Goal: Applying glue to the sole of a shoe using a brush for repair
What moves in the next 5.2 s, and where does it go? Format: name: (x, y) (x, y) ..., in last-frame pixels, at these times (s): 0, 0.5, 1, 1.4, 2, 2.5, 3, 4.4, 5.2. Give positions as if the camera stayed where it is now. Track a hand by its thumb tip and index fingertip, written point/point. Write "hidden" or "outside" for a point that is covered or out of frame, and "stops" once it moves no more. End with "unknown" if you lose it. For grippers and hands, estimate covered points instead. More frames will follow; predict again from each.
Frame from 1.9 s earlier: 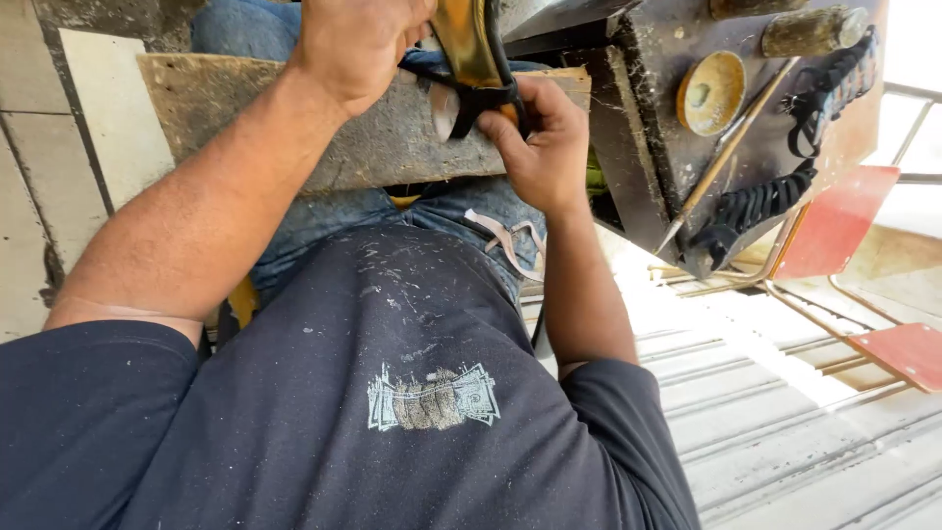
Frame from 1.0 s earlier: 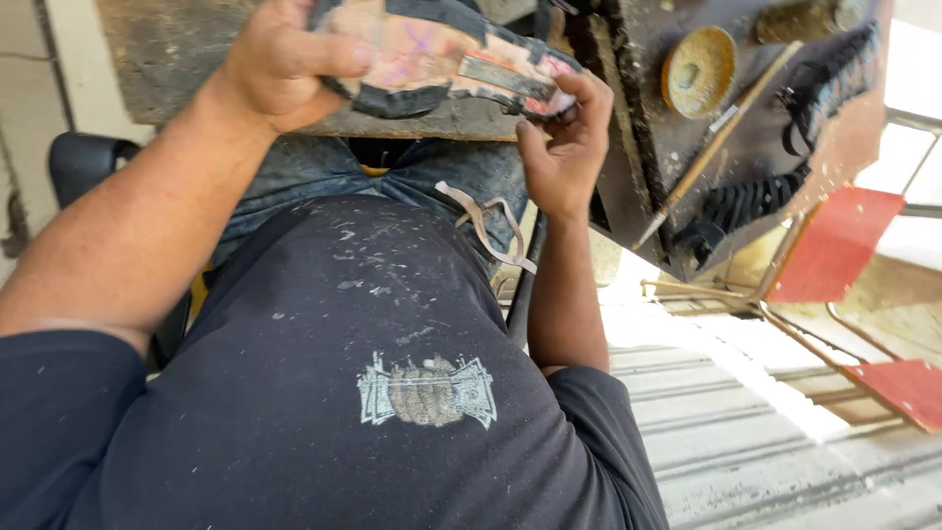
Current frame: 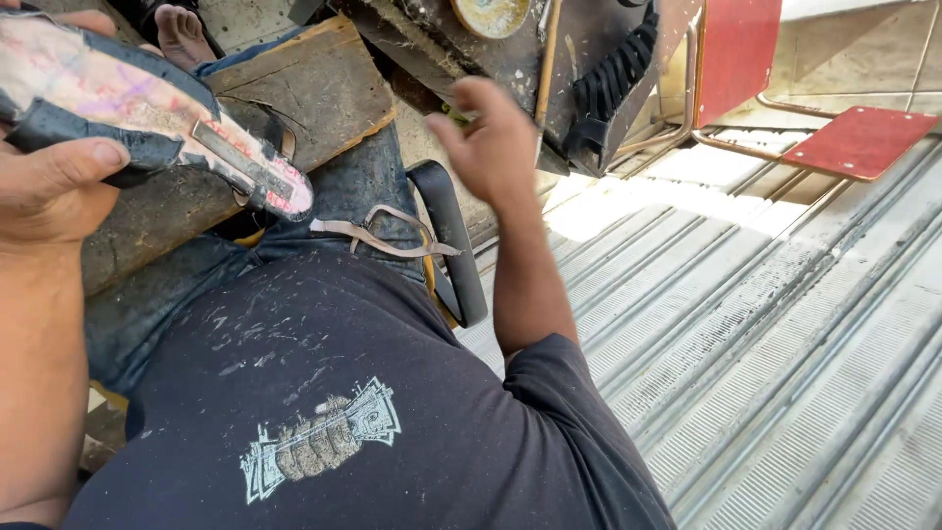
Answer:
black strappy sandal with exposed pink sole: (147, 115) (186, 102) (175, 114) (165, 124) (173, 110) (174, 112) (170, 122) (157, 113) (171, 130)
long wooden-handled glue brush: (548, 66) (554, 42) (693, 136) (658, 16) (662, 4) outside (589, 52) (324, 164) (336, 130)
left hand: (109, 154)/(73, 20) (123, 120)/(111, 59) unknown
right hand: (425, 125)/(443, 99) (537, 125)/(554, 99) (587, 81)/(603, 75) outside outside outside (504, 16)/(532, 17) (167, 147)/(188, 134) (155, 113)/(179, 108)

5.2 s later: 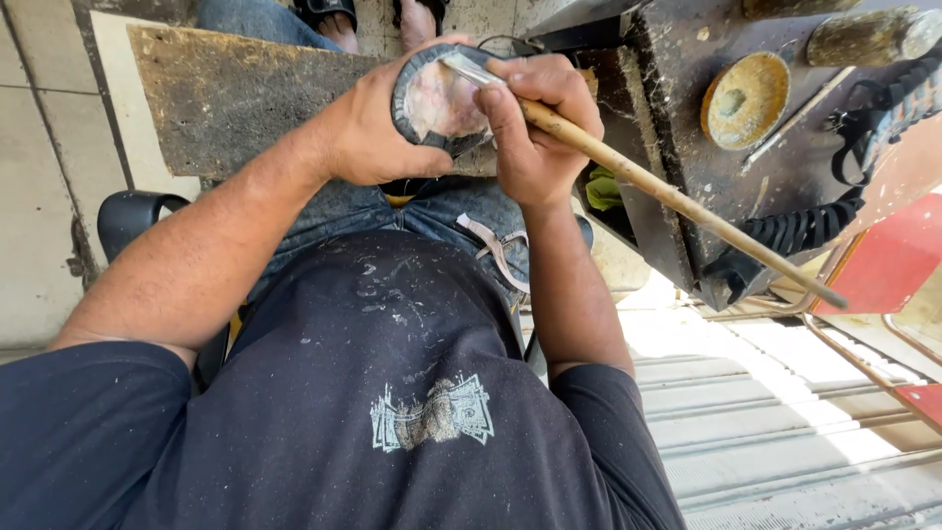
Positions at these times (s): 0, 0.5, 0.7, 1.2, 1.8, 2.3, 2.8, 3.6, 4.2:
black strappy sandal with exposed pink sole: (450, 100) (461, 94) (459, 90) (465, 77) (487, 52) (508, 102) (503, 128) (469, 151) (475, 141)
long wooden-handled glue brush: (642, 180) (715, 153) (870, 259) (914, 182) (820, 240) (704, 227) (703, 242) (680, 247) (645, 277)
left hand: (448, 167)/(468, 39) (438, 156)/(459, 37) (429, 166)/(431, 31) (438, 119)/(420, 16) (472, 100)/(457, 10) (482, 144)/(459, 105) (471, 162)/(472, 112) (445, 153)/(461, 121) (450, 152)/(447, 110)
right hand: (482, 90)/(501, 95) (502, 129)/(520, 132) (753, 123)/(751, 143) (764, 109)/(776, 120) (748, 155)/(770, 156) (556, 114)/(568, 125) (546, 130)/(555, 136) (516, 149)/(522, 159) (520, 137)/(528, 145)

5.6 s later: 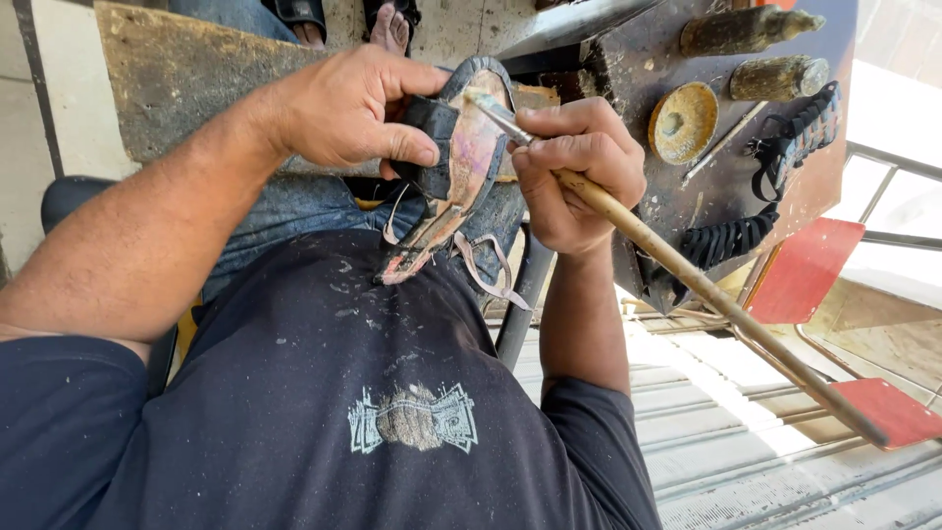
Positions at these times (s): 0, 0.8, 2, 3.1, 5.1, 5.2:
black strappy sandal with exposed pink sole: (461, 162) (429, 124) (460, 141) (454, 150) hidden (313, 81)
long wooden-handled glue brush: (671, 259) (791, 235) (723, 199) (697, 244) (822, 166) (796, 193)
left hand: (439, 162)/(452, 136) (382, 110)/(409, 85) (408, 145)/(473, 83) (414, 163)/(473, 84) unknown
right hand: (513, 153)/(520, 166) (698, 162)/(712, 151) (609, 168)/(639, 151) (520, 124)/(529, 139) (711, 113)/(713, 125) (726, 126)/(721, 135)

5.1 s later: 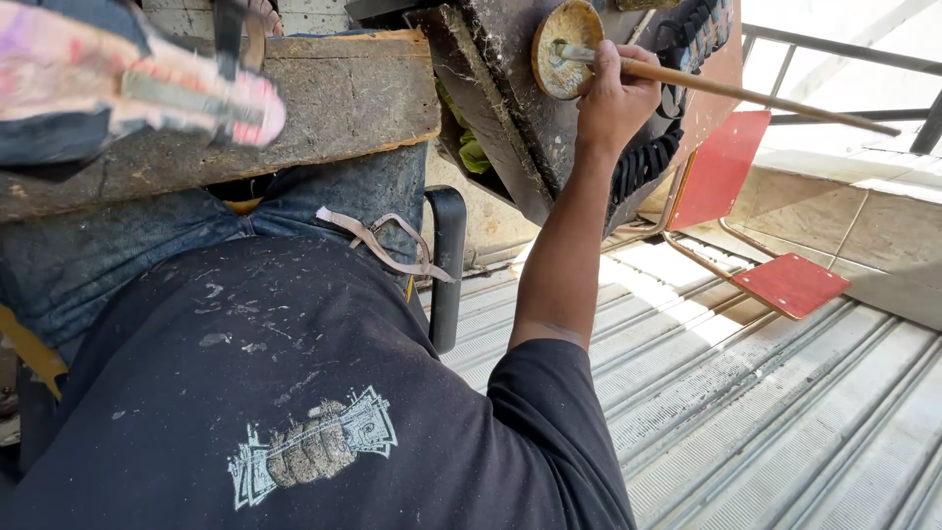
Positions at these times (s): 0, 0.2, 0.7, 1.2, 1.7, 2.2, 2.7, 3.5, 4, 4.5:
black strappy sandal with exposed pink sole: hidden (115, 82) (204, 152) (227, 235) (242, 250) (239, 244) (234, 240) (232, 243) (227, 238) (230, 255)
long wooden-handled glue brush: (724, 90) (701, 124) (453, 251) (406, 301) (430, 309) (422, 320) (429, 325) (413, 319) (427, 354) (406, 310)
right hand: (607, 43)/(611, 57) (624, 59)/(620, 70) (331, 233)/(341, 215) (255, 286)/(266, 284) (274, 300)/(284, 312) (280, 306)/(285, 320) (277, 305)/(284, 330) (255, 303)/(262, 307) (262, 343)/(271, 349) (262, 282)/(277, 291)

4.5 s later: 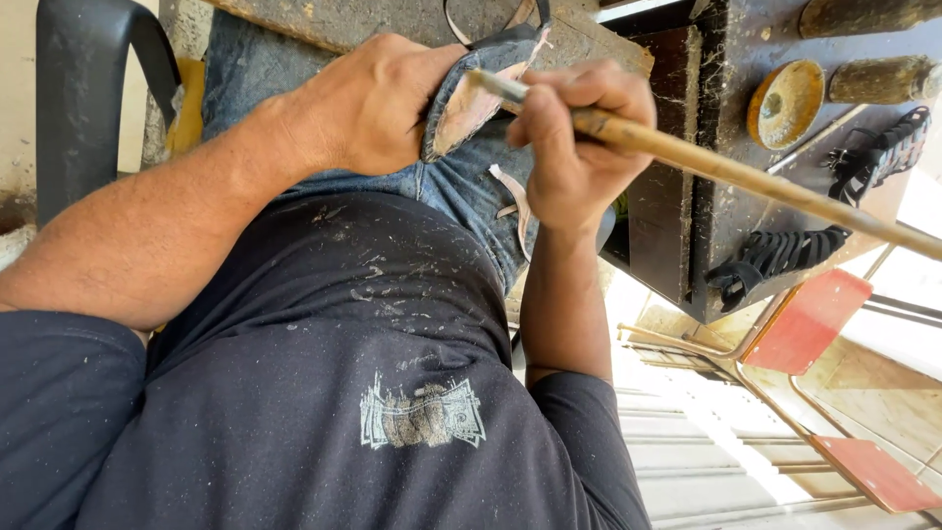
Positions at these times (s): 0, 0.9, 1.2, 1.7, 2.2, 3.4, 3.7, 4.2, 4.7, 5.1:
black strappy sandal with exposed pink sole: (477, 94) (474, 101) (479, 100) (489, 42) outside outside outside outside outside outside
long wooden-handled glue brush: (706, 165) (706, 174) (703, 217) outside outside outside outside outside outside outside
left hand: (481, 101)/(451, 106) (464, 125)/(444, 108) (453, 114)/(463, 99) unknown
right hand: (545, 95)/(567, 101) (525, 126)/(538, 132) (489, 172)/(493, 181) (807, 140)/(825, 133) (817, 108)/(821, 119) outside outside outside outside outside

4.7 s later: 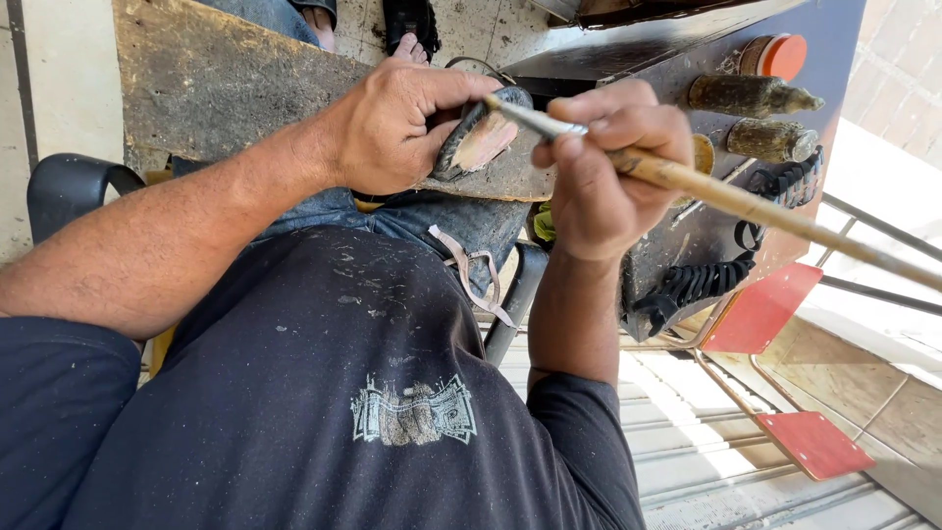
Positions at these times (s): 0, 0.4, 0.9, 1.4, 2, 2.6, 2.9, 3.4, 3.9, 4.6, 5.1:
black strappy sandal with exposed pink sole: (480, 135) (464, 152) (445, 165) (439, 169) (431, 165) (423, 158) (406, 129) (455, 170) (449, 177) (437, 175) (440, 163)
long wooden-handled glue brush: (721, 194) (705, 214) (700, 227) (687, 223) (714, 235) (815, 248) (819, 238) (716, 263) (671, 223) (648, 233) (641, 268)
left hand: (478, 121)/(506, 105) (485, 116)/(504, 121) (466, 80)/(461, 111) (424, 162)/(484, 119) (394, 144)/(456, 96) (383, 165)/(439, 96) (358, 127)/(381, 61) (410, 192)/(490, 119) (407, 204)/(491, 137) (411, 198)/(488, 124) (406, 186)/(479, 105)
right hand: (551, 153)/(576, 162) (540, 161)/(564, 167) (522, 150)/(546, 154) (512, 166)/(528, 172) (514, 200)/(518, 213) (700, 184)/(704, 189) (718, 177)/(721, 189) (603, 223)/(636, 219) (511, 166)/(529, 174) (482, 193)/(493, 204) (465, 201)/(475, 214)

